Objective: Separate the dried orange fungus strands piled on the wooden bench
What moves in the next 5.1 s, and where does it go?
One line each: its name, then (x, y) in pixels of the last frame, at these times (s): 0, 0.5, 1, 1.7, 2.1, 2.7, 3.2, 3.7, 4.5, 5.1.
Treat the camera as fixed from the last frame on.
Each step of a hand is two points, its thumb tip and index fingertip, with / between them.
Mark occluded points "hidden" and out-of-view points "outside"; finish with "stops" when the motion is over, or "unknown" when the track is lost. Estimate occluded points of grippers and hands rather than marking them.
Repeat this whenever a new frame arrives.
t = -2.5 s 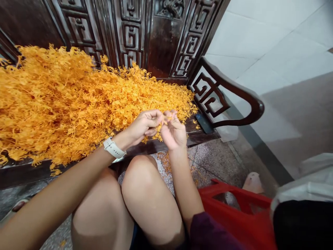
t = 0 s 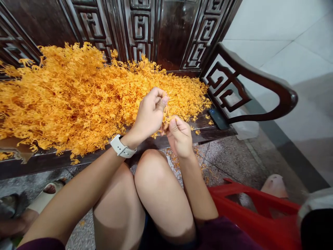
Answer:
branching orange fungus sprig: (166, 117) (150, 106) (174, 108) (169, 144) (161, 148) (154, 157) (149, 133) (160, 140) (178, 127) (174, 124)
left hand: (169, 97)/(167, 102) (152, 85)/(150, 88) (179, 90)/(173, 94) (194, 109)/(186, 122) (187, 106)/(176, 120) (195, 108)/(180, 124) (154, 83)/(155, 95) (165, 90)/(171, 98) (177, 85)/(176, 98) (186, 107)/(179, 104)
right hand: (171, 119)/(164, 129) (184, 116)/(167, 123) (178, 114)/(174, 113) (190, 114)/(187, 115) (193, 110)/(186, 119) (207, 114)/(195, 121) (237, 120)/(206, 134) (168, 116)/(166, 114) (181, 117)/(179, 120) (185, 118)/(182, 121)

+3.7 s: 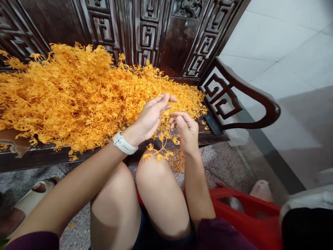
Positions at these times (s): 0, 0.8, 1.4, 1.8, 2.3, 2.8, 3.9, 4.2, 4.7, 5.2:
branching orange fungus sprig: (163, 139) (182, 128) (178, 125) (177, 129) (146, 102) (146, 100) (194, 141) (177, 124) (160, 115) (160, 104)
left hand: (171, 93)/(176, 101) (185, 90)/(181, 101) (191, 109)/(183, 107) (201, 110)/(186, 112) (149, 83)/(146, 87) (151, 90)/(148, 92) (189, 121)/(178, 127) (187, 112)/(179, 122) (181, 101)/(173, 112) (161, 96)/(162, 100)
right hand: (172, 118)/(170, 116) (185, 119)/(182, 121) (188, 120)/(184, 123) (194, 125)/(186, 128) (201, 184)/(198, 186) (191, 120)/(190, 117) (192, 113)/(191, 119) (189, 109)/(184, 120) (200, 112)/(191, 122) (209, 108)/(196, 107)

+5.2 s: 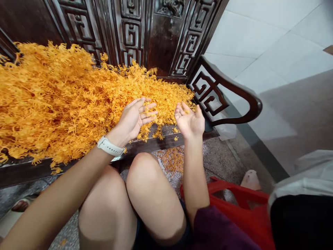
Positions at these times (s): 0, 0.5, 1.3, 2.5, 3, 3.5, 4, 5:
branching orange fungus sprig: (146, 106) (162, 117) (176, 111) (166, 111) (168, 123) (167, 132) (151, 124) (158, 106)
left hand: (146, 98)/(148, 101) (160, 106)/(157, 106) (179, 112)/(174, 116) (166, 102)/(166, 116) (174, 98)/(161, 120) (175, 105)/(158, 124) (146, 91)/(144, 110) (161, 106)/(154, 116)
right hand: (196, 107)/(184, 107) (155, 120)/(163, 108) (190, 102)/(181, 115) (172, 103)/(170, 117) (174, 104)/(168, 119) (176, 106)/(175, 124) (183, 144)/(180, 155) (153, 121)/(160, 129)

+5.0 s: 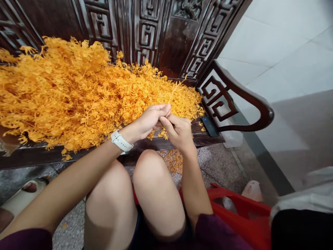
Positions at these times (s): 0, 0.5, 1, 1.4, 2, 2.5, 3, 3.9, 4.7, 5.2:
branching orange fungus sprig: (170, 106) (161, 114) (178, 120) (210, 152) hidden hidden hidden hidden hidden hidden
bushy orange fungus cluster: hidden hidden hidden hidden hidden hidden hidden (150, 72) (148, 70) (145, 60)
left hand: (173, 106)/(165, 115) (163, 101)/(161, 112) (181, 132)/(171, 138) (172, 149)/(175, 143) (143, 96)/(140, 83) (139, 94)/(135, 90) (120, 83)/(112, 89) (152, 77)/(144, 83) (143, 86)/(141, 83) (148, 38)/(139, 50)
right hand: (163, 119)/(169, 129) (174, 163)/(176, 165) (188, 116)/(177, 109) (225, 148)/(212, 152) (204, 156)/(206, 157) (152, 113)/(157, 101) (139, 112)/(141, 100) (135, 117)/(139, 113) (143, 103)/(149, 95) (140, 89)/(150, 84)

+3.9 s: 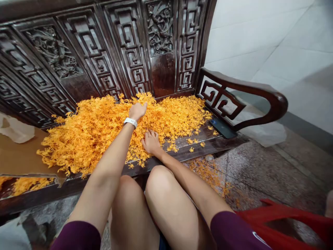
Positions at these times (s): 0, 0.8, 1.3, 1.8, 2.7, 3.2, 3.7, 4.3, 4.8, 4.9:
bushy orange fungus cluster: (145, 101) (142, 100) (135, 96) (114, 70) (129, 81) (171, 126) (178, 132) (164, 130) (172, 119) (171, 116)
left hand: (147, 103)/(143, 110) (141, 113)/(139, 111) (134, 83)/(130, 92) (91, 63)/(110, 83) (129, 77)/(116, 92) (169, 133)/(165, 133) (183, 133)/(174, 134) (155, 108)/(152, 117) (168, 122)/(166, 109) (167, 120)/(166, 107)
right hand: (142, 138)/(145, 134) (145, 125)/(149, 117) (140, 115)/(148, 109) (138, 113)/(149, 108) (153, 121)/(154, 116) (178, 118)/(180, 119) (194, 122)/(180, 122) (176, 135)/(174, 134) (177, 131)/(176, 135) (177, 132)/(174, 129)

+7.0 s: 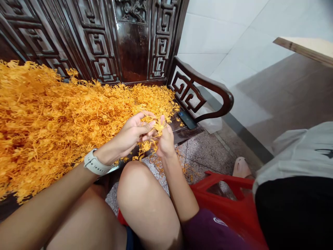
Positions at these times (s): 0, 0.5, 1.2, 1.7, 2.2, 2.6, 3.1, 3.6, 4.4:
bushy orange fungus cluster: (155, 131) (151, 132) (150, 134) (148, 128) (154, 125) (147, 130) (132, 133) (128, 135) (135, 142)
left hand: (158, 126)/(154, 119) (153, 130)/(149, 117) (150, 133)/(149, 115) (147, 124)/(141, 111) (159, 129)/(151, 111) (156, 136)/(154, 117) (132, 115)/(137, 106) (120, 103)/(120, 99) (137, 112)/(131, 119)
right hand: (161, 115)/(149, 128) (161, 115)/(144, 131) (158, 120)/(157, 134) (162, 114)/(154, 121) (160, 116)/(160, 124) (149, 122)/(151, 128) (171, 121)/(166, 130) (158, 96)/(155, 96) (143, 102)/(148, 120)

